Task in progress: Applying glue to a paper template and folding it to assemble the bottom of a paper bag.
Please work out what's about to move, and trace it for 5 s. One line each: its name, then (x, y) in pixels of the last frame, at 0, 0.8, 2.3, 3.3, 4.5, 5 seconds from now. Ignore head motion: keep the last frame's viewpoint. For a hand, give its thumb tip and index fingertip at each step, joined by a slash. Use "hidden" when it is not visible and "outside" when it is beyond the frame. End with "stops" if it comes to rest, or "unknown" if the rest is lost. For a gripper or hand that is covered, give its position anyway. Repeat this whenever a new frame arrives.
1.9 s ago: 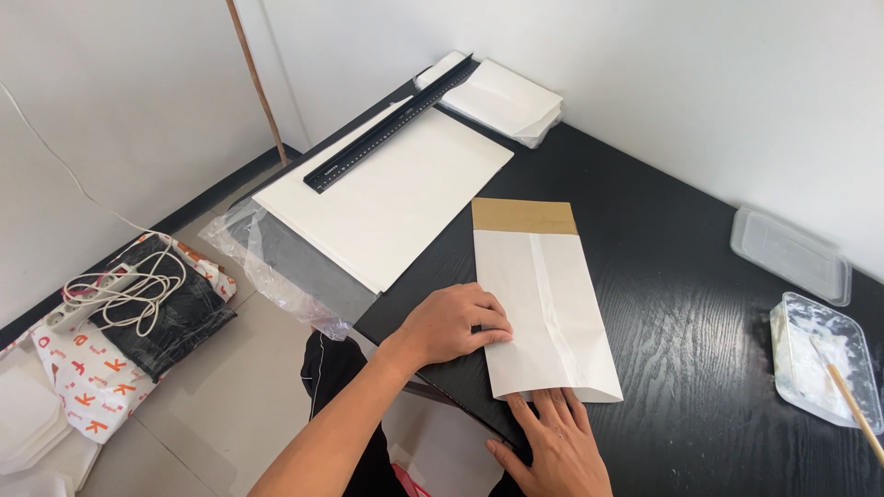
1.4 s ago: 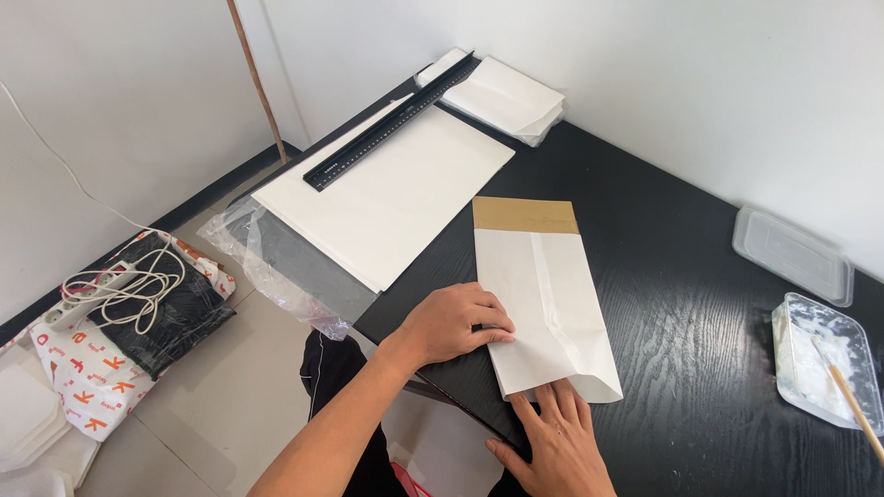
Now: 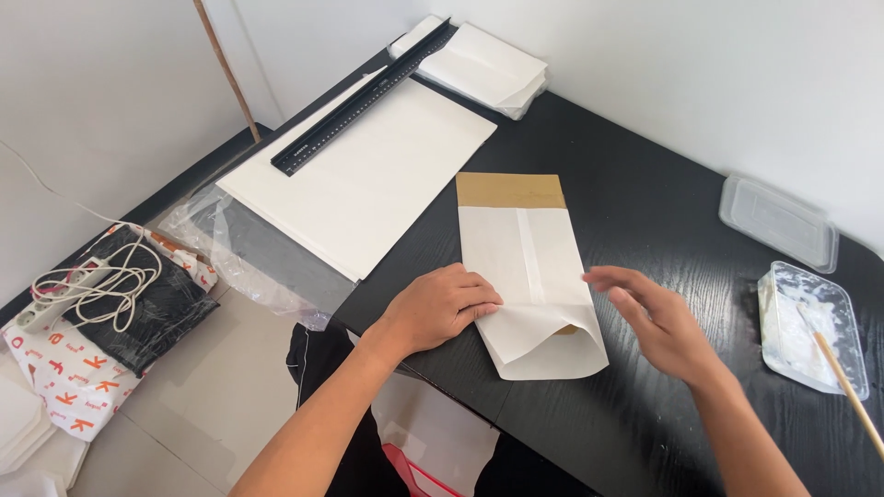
left hand: (494, 306)/(497, 308) (499, 298)/(496, 302) (497, 298)/(474, 297) (489, 290)/(484, 296) (499, 318)/(506, 317) (500, 317)/(504, 302)
right hand: (613, 290)/(588, 276) (591, 293)/(563, 295) (599, 312)/(584, 305) (499, 430)/(501, 357) (486, 407)/(507, 347) (487, 405)/(509, 354)

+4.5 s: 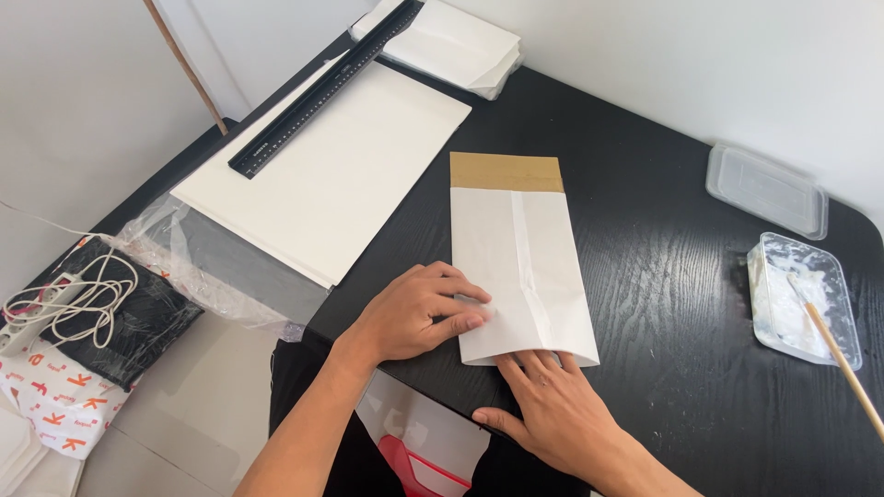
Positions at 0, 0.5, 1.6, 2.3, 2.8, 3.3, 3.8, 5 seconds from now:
left hand: (479, 321)/(488, 317) (482, 318)/(487, 300) (471, 300)/(476, 296) (472, 297)/(473, 297) (473, 289)/(468, 293) (481, 294)/(466, 292) (470, 286)/(467, 284) (484, 322)/(479, 312)
right hand: (473, 412)/(492, 346) (474, 409)/(495, 352) (472, 407)/(485, 345) (484, 431)/(483, 368) (613, 280)/(589, 265) (586, 278)/(564, 273) (519, 479)/(491, 396) (461, 420)/(484, 343)

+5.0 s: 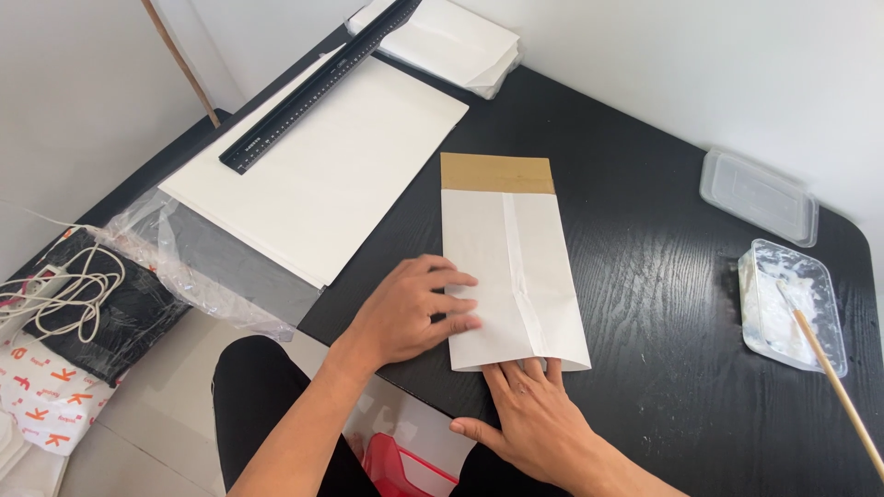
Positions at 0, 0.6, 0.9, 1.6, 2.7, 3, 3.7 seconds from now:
left hand: (477, 324)/(473, 313) (476, 322)/(476, 310) (478, 335)/(489, 329) (462, 300)/(472, 299) (459, 290)/(457, 292) (463, 297)/(456, 300) (462, 300)/(461, 302)

